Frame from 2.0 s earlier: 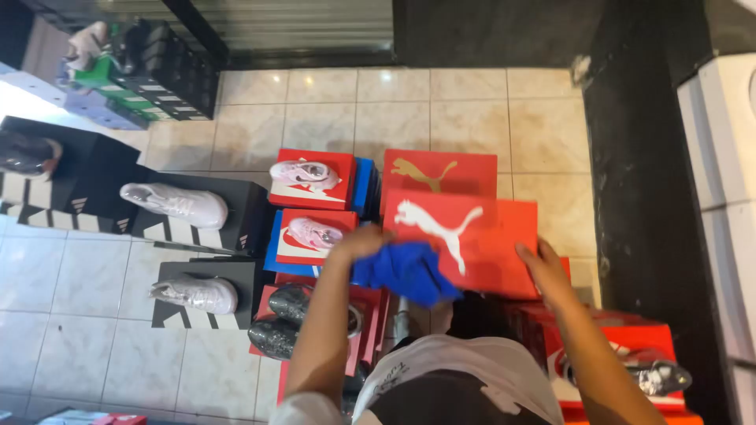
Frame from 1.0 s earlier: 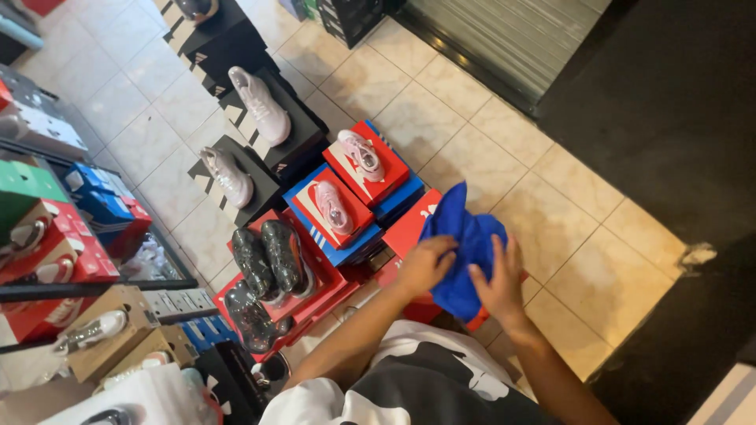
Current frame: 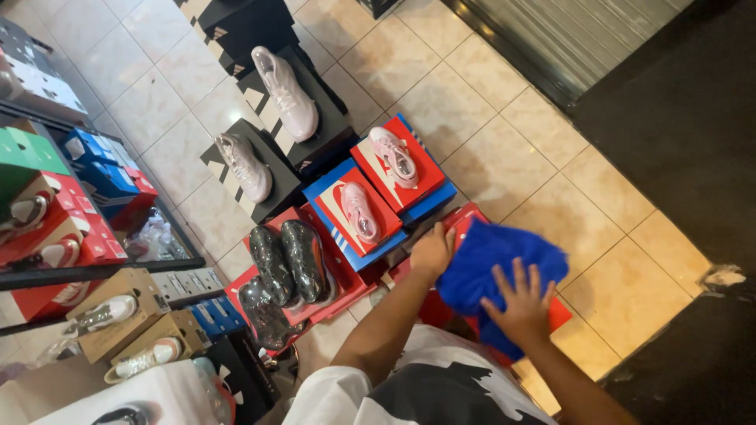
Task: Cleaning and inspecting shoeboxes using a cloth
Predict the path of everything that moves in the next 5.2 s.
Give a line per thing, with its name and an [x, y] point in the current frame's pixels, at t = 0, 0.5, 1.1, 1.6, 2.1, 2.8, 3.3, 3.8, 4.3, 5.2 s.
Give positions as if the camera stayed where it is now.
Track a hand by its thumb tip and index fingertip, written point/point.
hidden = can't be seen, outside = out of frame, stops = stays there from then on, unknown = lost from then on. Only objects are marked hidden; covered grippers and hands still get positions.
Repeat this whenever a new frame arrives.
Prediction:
blue cloth: [499, 274] [531, 292] [537, 309] [471, 287] [483, 294] [473, 389] [438, 317] [467, 238] [424, 285] [447, 294]
red Puma shoebox with white logo: [490, 277] [481, 281] [489, 293] [496, 301] [494, 311] [496, 298] [483, 310] [488, 297] [490, 297] [494, 288]
left hand: [453, 230]/[442, 235] [451, 228]/[437, 236] [458, 238]/[442, 246] [449, 243]/[441, 245] [462, 240]/[454, 236] [466, 240]/[460, 234] [430, 318]/[437, 297] [465, 226]/[455, 227] [419, 269]/[420, 270] [440, 295]/[444, 295]
right hand: [483, 301]/[494, 268] [515, 290]/[522, 279] [528, 316]/[538, 302] [449, 314]/[455, 285] [447, 305]/[469, 283] [494, 383]/[490, 393] [448, 335]/[456, 318] [459, 335]/[516, 318] [482, 325]/[527, 313] [505, 297]/[539, 272]

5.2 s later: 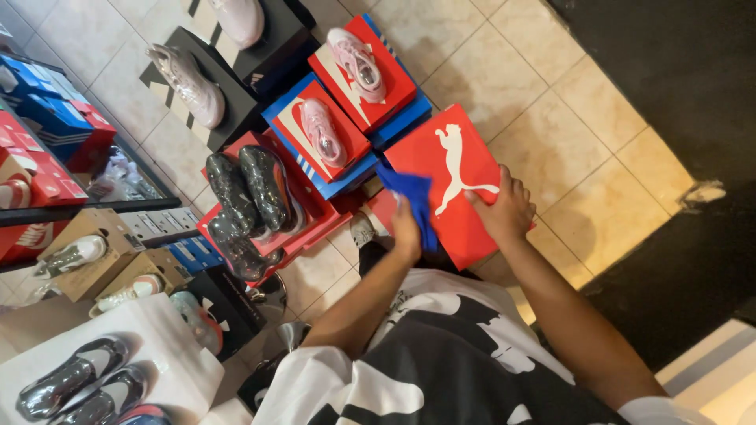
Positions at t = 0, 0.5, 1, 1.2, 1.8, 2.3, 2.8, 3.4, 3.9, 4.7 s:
blue cloth: [411, 198] [487, 186] [578, 196] [552, 129] [496, 110] [508, 125] [483, 109] [380, 172] [375, 213] [460, 311]
red Puma shoebox with white logo: [455, 185] [486, 196] [508, 177] [499, 183] [465, 189] [469, 186] [473, 188] [493, 213] [473, 251] [506, 325]
left hand: [403, 198]/[409, 201] [484, 192]/[482, 191] [562, 225]/[581, 212] [558, 141]/[567, 115] [510, 137]/[511, 123] [519, 147]/[521, 136] [486, 136]/[487, 128] [416, 163]/[410, 144] [419, 196]/[411, 189] [489, 301]/[468, 286]
right hand: [465, 194]/[501, 167] [594, 216]/[554, 196] [566, 229]/[572, 211] [557, 228]/[556, 217] [541, 227]/[532, 211] [540, 229]/[532, 207] [540, 235]/[546, 201] [536, 249]/[565, 260] [510, 287]/[532, 297] [527, 343]/[528, 342]

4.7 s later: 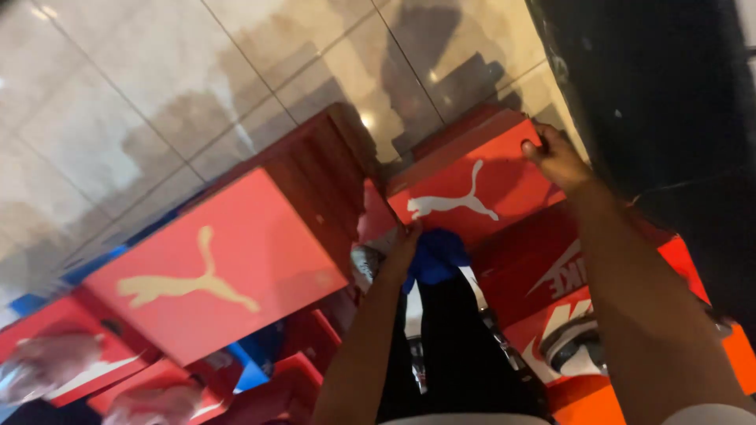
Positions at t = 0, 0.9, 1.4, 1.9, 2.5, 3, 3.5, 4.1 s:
blue cloth: [435, 256] [449, 228] [441, 225] [399, 235] [361, 244] [343, 303] outside [163, 397]
red Puma shoebox with white logo: [475, 189] [472, 162] [479, 168] [507, 121] stops
red Puma shoebox with white logo: [374, 215] [374, 215] [374, 215] hidden hidden [375, 234] [319, 304] [242, 225]
left hand: [425, 215]/[411, 220] [437, 202]/[429, 215] [430, 210]/[422, 209] [343, 265]/[332, 260] [330, 247]/[321, 256] [308, 291]/[299, 287] outside [60, 401]/[65, 363]
right hand: [522, 144]/[528, 132] [511, 135]/[521, 123] [515, 135]/[529, 98] [364, 192]/[371, 193] [352, 233]/[358, 222] [385, 299]/[401, 262] outside [243, 377]/[240, 265]

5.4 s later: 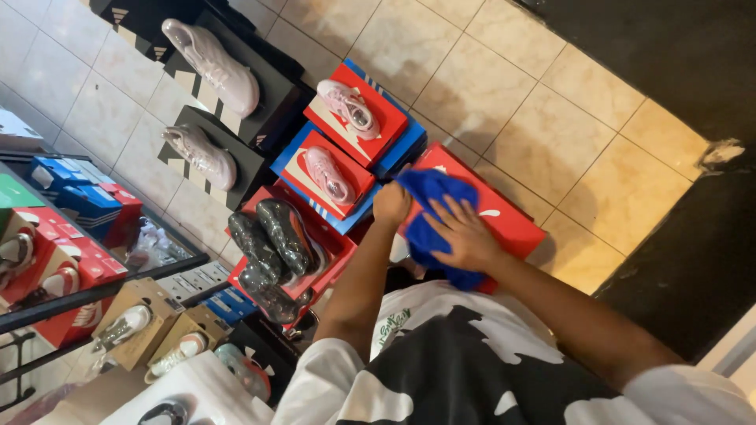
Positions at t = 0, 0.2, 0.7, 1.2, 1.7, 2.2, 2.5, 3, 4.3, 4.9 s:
blue cloth: [441, 222] [475, 204] [515, 227] [506, 217] [426, 204] [452, 222] [523, 243] [509, 261] [384, 209] [391, 182]
red Puma shoebox with white logo: [470, 218] [470, 221] [460, 217] [461, 217] [478, 216] [483, 212] [484, 208] [485, 203] [455, 204] [448, 182]
left hand: [410, 184]/[405, 187] [428, 183]/[414, 176] [424, 177]/[411, 175] [427, 176]/[413, 176] [413, 170]/[413, 177] [433, 162]/[431, 157] [446, 168]/[434, 159] [449, 165]/[434, 160] [378, 207]/[363, 198] [387, 178]/[378, 175]
right hand: [435, 257]/[426, 214] [457, 212]/[483, 166] [495, 227]/[499, 203] [487, 222]/[494, 193] [412, 235]/[423, 202] [432, 234]/[458, 204] [509, 232]/[573, 242] [515, 251]/[524, 255] [453, 199]/[471, 155] [449, 175]/[472, 133]

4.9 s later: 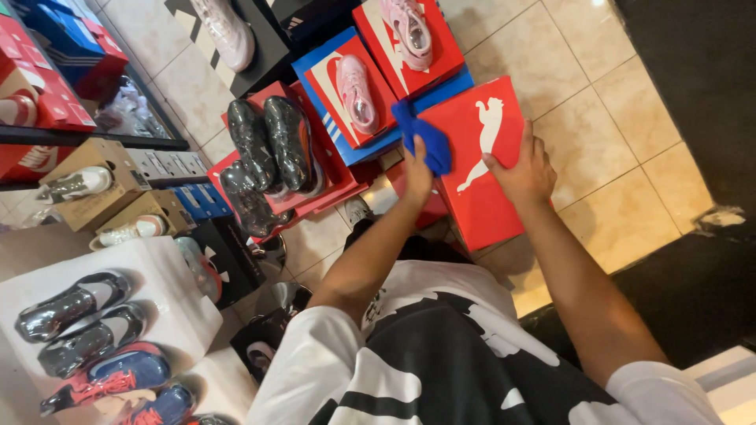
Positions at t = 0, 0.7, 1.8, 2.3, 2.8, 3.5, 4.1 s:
blue cloth: [423, 139] [442, 114] [405, 161] [625, 136] [614, 117] [608, 175] [630, 231]
red Puma shoebox with white logo: [478, 163] [481, 178] [464, 192] [529, 195] [530, 189] [525, 186] [514, 184]
left hand: [422, 134]/[411, 127] [450, 104]/[442, 108] [401, 142]/[396, 136] [614, 167]/[618, 119] [592, 141]/[628, 120] [595, 200]/[609, 192] [624, 247]/[643, 249]
right hand: [485, 156]/[528, 121] [477, 169]/[518, 131] [478, 204]/[513, 178] [620, 294]/[593, 262] [542, 267]/[582, 246] [543, 265]/[578, 238] [527, 264]/[560, 241]

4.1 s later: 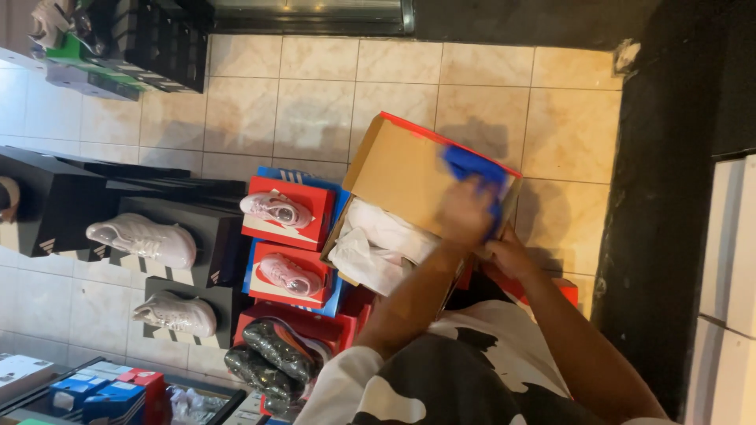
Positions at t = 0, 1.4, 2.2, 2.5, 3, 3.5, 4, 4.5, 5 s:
blue cloth: [478, 183] [339, 301] [487, 331] [485, 333] [486, 337] [469, 325] [472, 323] [472, 324] [466, 331]
red Puma shoebox with white logo: [413, 218] [415, 281] [555, 300] [544, 300] [543, 305] [546, 311] [548, 308] [544, 312] [542, 314]
left hand: [489, 194]/[498, 183] [365, 276]/[356, 273] [500, 304]/[494, 296] [496, 304]/[481, 292] [496, 310]/[484, 302] [471, 287]/[476, 293] [481, 281]/[481, 293] [481, 282]/[484, 289] [471, 290]/[471, 299]
right hand: [483, 252]/[482, 216] [466, 283]/[486, 268] [588, 293]/[594, 293] [580, 297]/[586, 297] [575, 306]/[580, 307] [609, 295]/[586, 301] [604, 293]/[580, 295] [599, 300]/[579, 308] [595, 300]/[579, 303]

